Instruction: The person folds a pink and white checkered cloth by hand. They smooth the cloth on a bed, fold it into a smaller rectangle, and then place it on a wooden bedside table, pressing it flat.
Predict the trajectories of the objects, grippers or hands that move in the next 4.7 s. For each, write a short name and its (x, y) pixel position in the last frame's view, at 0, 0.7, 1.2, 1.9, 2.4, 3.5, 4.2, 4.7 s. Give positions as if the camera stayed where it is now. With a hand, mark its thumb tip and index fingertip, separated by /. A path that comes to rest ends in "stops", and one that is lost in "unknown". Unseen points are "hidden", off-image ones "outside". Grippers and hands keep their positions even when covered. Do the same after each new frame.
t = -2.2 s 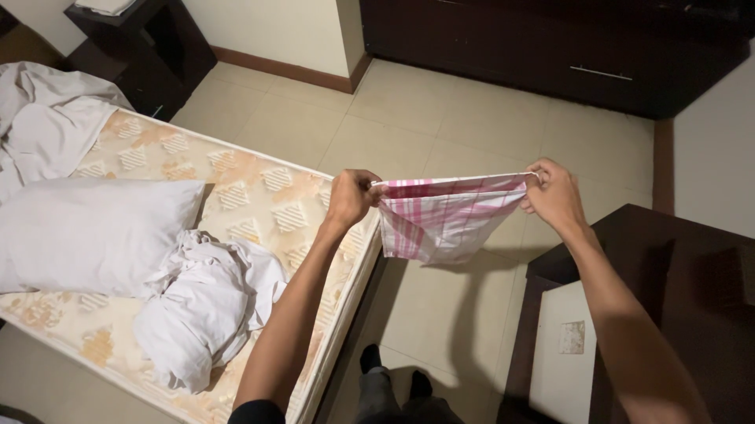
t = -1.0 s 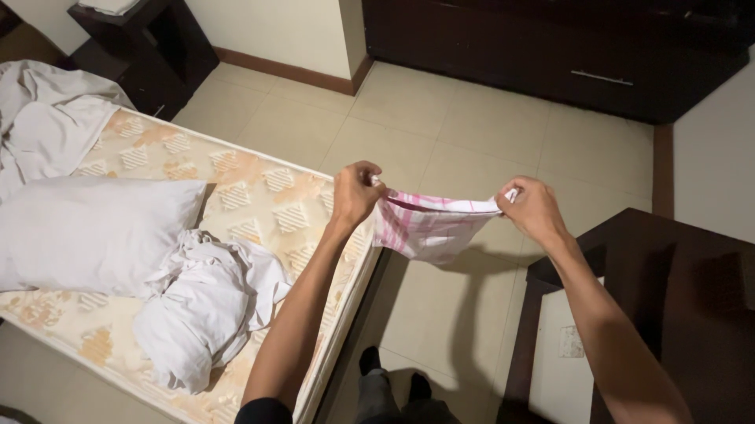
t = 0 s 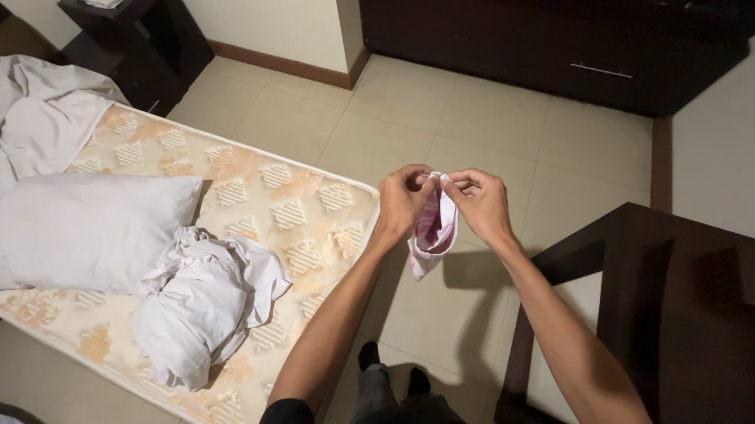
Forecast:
pink and white checkered cloth: (433, 230) (436, 222) (431, 225) (433, 230) (439, 233) (421, 217) (426, 222) (432, 208)
left hand: (432, 179)/(429, 173) (439, 183)/(437, 173) (436, 186)/(437, 177) (432, 183)/(434, 174) (437, 178)/(438, 169) (413, 171)/(411, 170) (400, 174)/(400, 173) (398, 163)/(393, 160)
right hand: (445, 183)/(446, 182) (448, 177)/(446, 173) (444, 182)/(444, 176) (447, 182)/(445, 181) (446, 181)/(443, 177) (453, 228)/(444, 221) (465, 221)/(473, 208) (470, 186)/(483, 176)

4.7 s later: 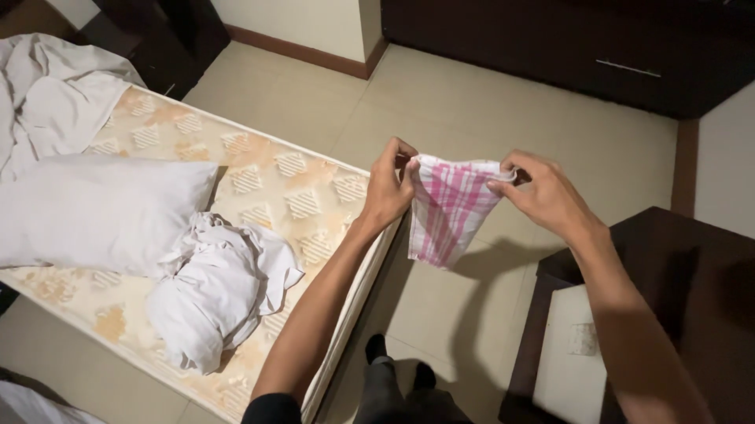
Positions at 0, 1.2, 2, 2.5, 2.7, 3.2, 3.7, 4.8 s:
pink and white checkered cloth: (448, 207) (220, 89) (297, 213) (331, 261) (343, 269) (358, 287) (347, 281) (315, 232)
left hand: (415, 159)/(411, 156) (172, 87)/(172, 60) (311, 279)/(315, 270) (337, 329)/(340, 315) (356, 320)/(347, 308) (374, 324)/(349, 303) (367, 336)/(351, 315) (289, 220)/(288, 224)
right hand: (489, 186)/(503, 176) (251, 40)/(238, 36) (357, 247)/(350, 244) (377, 302)/(371, 295) (382, 307)/(370, 288) (376, 332)/(367, 292) (377, 309)/(361, 297) (326, 208)/(328, 211)

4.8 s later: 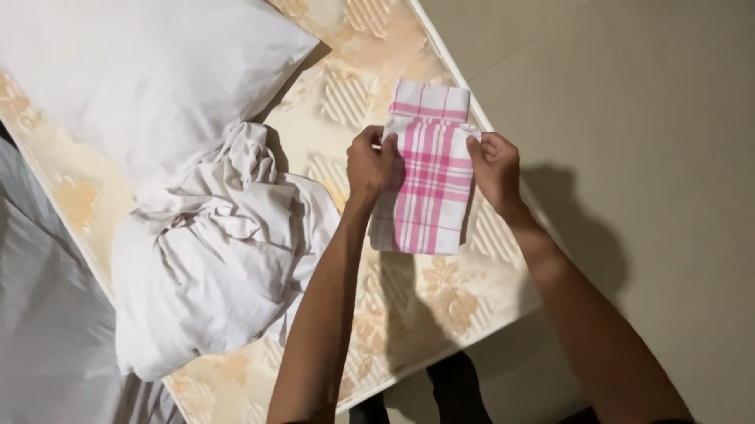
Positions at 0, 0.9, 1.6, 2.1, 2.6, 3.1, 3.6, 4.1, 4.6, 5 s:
pink and white checkered cloth: (427, 174) (442, 155) (442, 113) (444, 104) (441, 151) (444, 176) (608, 402) outside hidden hidden
left hand: (394, 132)/(388, 134) (423, 175)/(417, 144) (409, 166)/(398, 133) (417, 190)/(409, 150) (417, 242)/(413, 201) (426, 190)/(424, 187) (549, 383)/(548, 361) outside unknown
right hand: (470, 138)/(470, 142) (429, 169)/(457, 126) (435, 188)/(459, 156) (452, 182)/(453, 163) (451, 236)/(452, 223) (477, 196)/(489, 178) outside/(737, 408) outside unknown

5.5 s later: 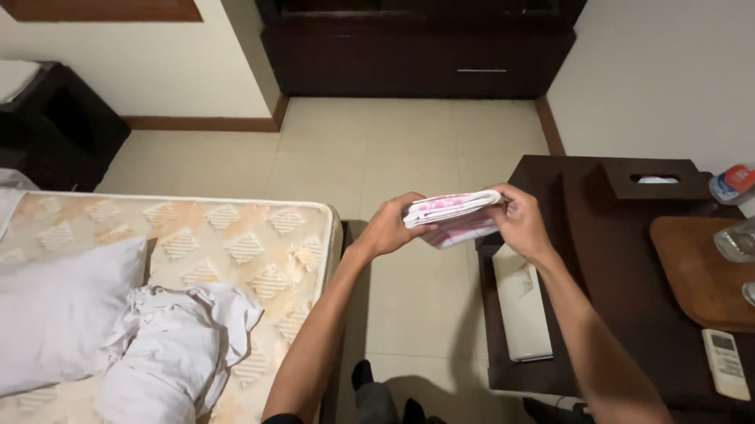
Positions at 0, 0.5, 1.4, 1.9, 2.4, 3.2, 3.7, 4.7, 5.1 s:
pink and white checkered cloth: (454, 216) (433, 213) (547, 246) (619, 270) (619, 262) (590, 221) (588, 202) (627, 243) (629, 267)
left hand: (433, 231)/(425, 204) (421, 216)/(413, 192) (522, 218)/(517, 216) (602, 239)/(595, 233) (616, 280)/(619, 260) (574, 220)/(594, 201) (586, 212)/(597, 187) (624, 254)/(650, 233) (635, 274)/(648, 253)
right hand: (486, 210)/(480, 198) (437, 233)/(441, 195) (584, 239)/(577, 254) (659, 276)/(654, 282) (624, 278)/(646, 264) (574, 238)/(595, 216) (572, 215)/(597, 196) (616, 255)/(647, 237) (623, 283)/(650, 264)

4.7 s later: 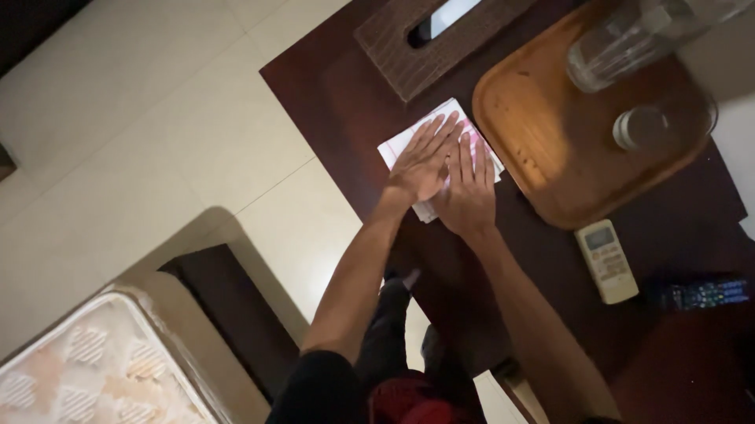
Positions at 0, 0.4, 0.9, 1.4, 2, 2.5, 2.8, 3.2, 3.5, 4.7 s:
pink and white checkered cloth: (441, 158) (499, 293) outside (498, 281) (525, 385) outside outside outside outside outside
white air conditioner remote: (606, 261) (606, 261) (606, 261) (606, 261) (606, 261) (606, 261) (606, 261) (606, 261) (606, 261) (653, 306)
left hand: (448, 169)/(462, 122) (460, 210)/(463, 170) (473, 281)/(471, 242) (468, 202)/(465, 165) (476, 242)/(478, 198) (519, 285)/(522, 248) (507, 291)/(508, 253) (481, 282)/(479, 244) (480, 285)/(479, 246) (654, 350)/(640, 313)
right hand: (436, 183)/(455, 143) (453, 227)/(469, 190) (459, 310)/(482, 268) (449, 227)/(472, 188) (465, 263)/(480, 214) (503, 303)/(526, 268) (490, 309)/(512, 270) (471, 310)/(488, 268) (470, 307)/(488, 267) (649, 346)/(698, 323)

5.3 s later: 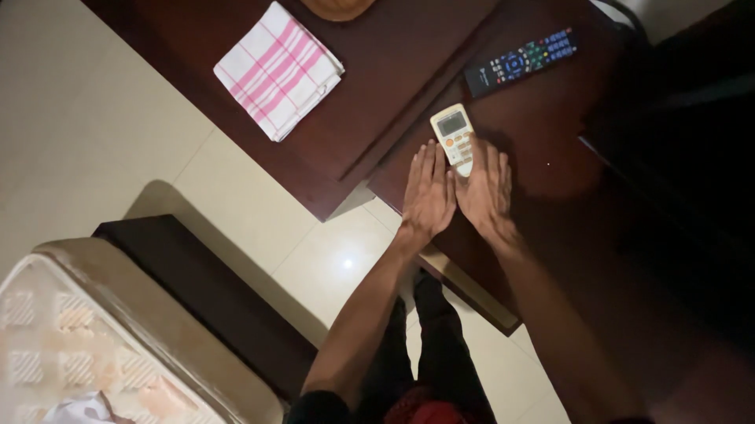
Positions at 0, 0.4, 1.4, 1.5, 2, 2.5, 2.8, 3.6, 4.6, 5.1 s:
pink and white checkered cloth: (278, 71) (278, 71) (114, 185) (115, 176) (249, 111) (417, 7) outside outside outside outside
white air conditioner remote: (457, 140) (447, 166) (459, 203) stops
left hand: (450, 173)/(436, 146) (429, 186)/(420, 157) (281, 182)/(255, 157) (283, 179)/(256, 153) (355, 153)/(339, 122) (457, 126)/(444, 68) (493, 83)/(483, 22) (497, 54)/outside (456, 78)/(431, 38) (460, 75)/(456, 27)
right hand: (454, 173)/(474, 135) (436, 180)/(460, 142) (286, 175)/(279, 139) (289, 172)/(281, 137) (354, 131)/(358, 98) (450, 79)/(465, 41) (489, 36)/outside outside (479, 13)/outside (473, 32)/outside

